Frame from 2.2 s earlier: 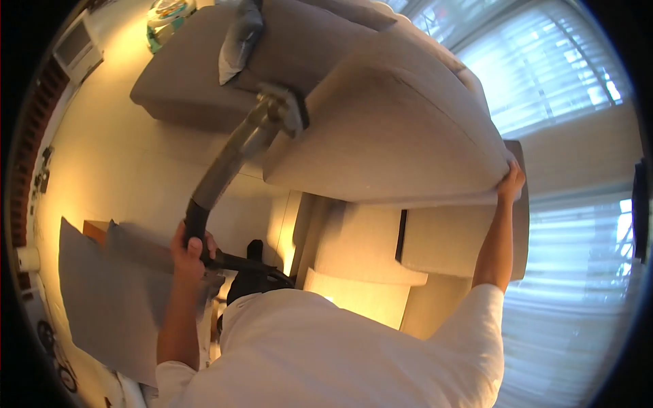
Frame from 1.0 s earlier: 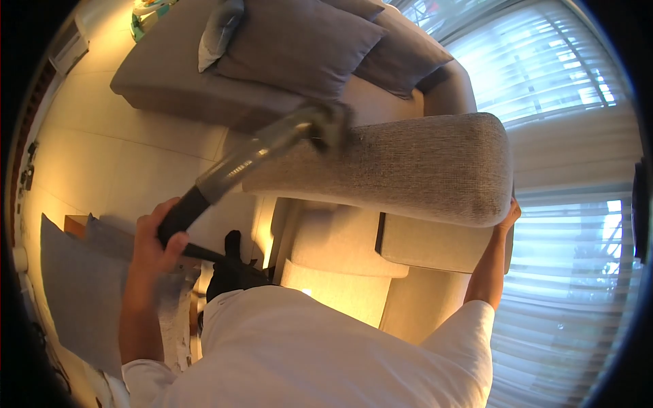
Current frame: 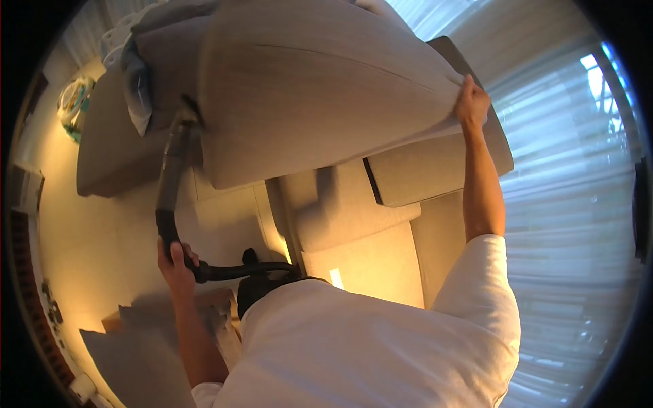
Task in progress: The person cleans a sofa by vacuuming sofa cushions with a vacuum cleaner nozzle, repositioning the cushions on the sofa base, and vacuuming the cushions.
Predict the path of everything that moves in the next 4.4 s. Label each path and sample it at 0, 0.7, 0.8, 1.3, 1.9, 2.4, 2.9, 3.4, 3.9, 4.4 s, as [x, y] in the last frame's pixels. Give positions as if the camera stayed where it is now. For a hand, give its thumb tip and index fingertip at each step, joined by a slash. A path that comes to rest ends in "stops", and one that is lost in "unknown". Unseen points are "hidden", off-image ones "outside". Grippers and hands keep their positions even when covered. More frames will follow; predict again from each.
vacuum cleaner wand with nozzle: [173, 173] [312, 140] [328, 169] [441, 225] [443, 224] [414, 240] [433, 231] [457, 219] [454, 199] [455, 201]
large gray sofa seat cushion: [321, 92] [408, 139] [414, 145] [445, 170] [441, 176] [425, 189] [429, 178] [432, 167] [430, 163] [419, 159]
left hand: [176, 238]/[178, 234] [291, 182]/[282, 170] [304, 210]/[296, 198] [397, 267]/[403, 246] [411, 266]/[407, 240] [389, 266]/[391, 247] unknown
right hand: [466, 76]/[463, 94] [488, 126]/[492, 137] [501, 168]/[503, 165] [515, 202]/[507, 182] [519, 177]/[506, 167] [496, 184]/[509, 169] unknown

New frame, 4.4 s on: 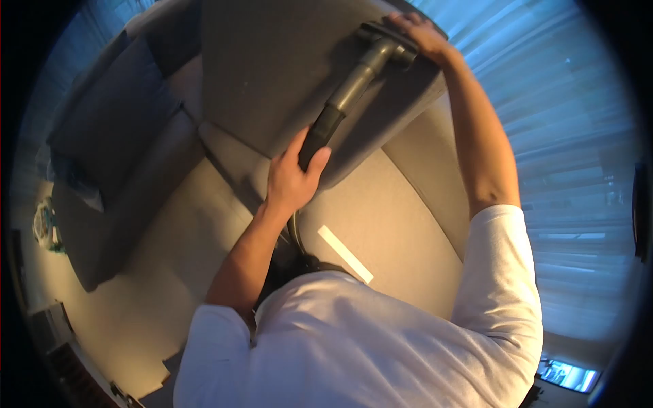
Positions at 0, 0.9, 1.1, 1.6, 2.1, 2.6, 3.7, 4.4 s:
vacuum cleaner wand with nozzle: [349, 92] [295, 155] [264, 203] [273, 187] [328, 81] [250, 162] [263, 143] [241, 180]
large gray sofa seat cushion: [306, 76] [312, 89] [311, 93] [307, 91] [304, 73] [301, 75] [276, 63] [287, 76]
left hand: [327, 150]/[311, 129] [285, 196]/[274, 187] [267, 218]/[260, 216] [265, 215]/[256, 207] [305, 147]/[291, 127] [249, 193]/[238, 185] [246, 188]/[237, 177] [240, 198]/[233, 196]
right hand: [391, 21]/[407, 16] [384, 29]/[403, 9] [389, 31]/[405, 15] [386, 32]/[406, 14] [386, 13]/[401, 9] [363, 12]/[374, 7] outside outside

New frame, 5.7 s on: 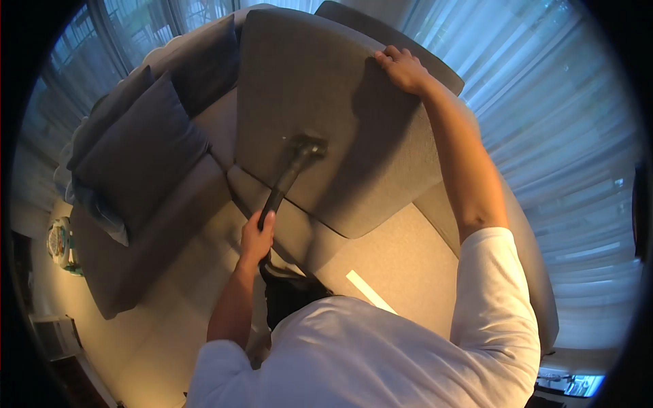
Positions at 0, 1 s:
vacuum cleaner wand with nozzle: [286, 182] [305, 112]
large gray sofa seat cushion: [337, 122] [317, 113]
left hand: [274, 209]/[274, 215] [289, 162]/[282, 164]
right hand: [376, 53]/[382, 50] [353, 48]/[364, 40]

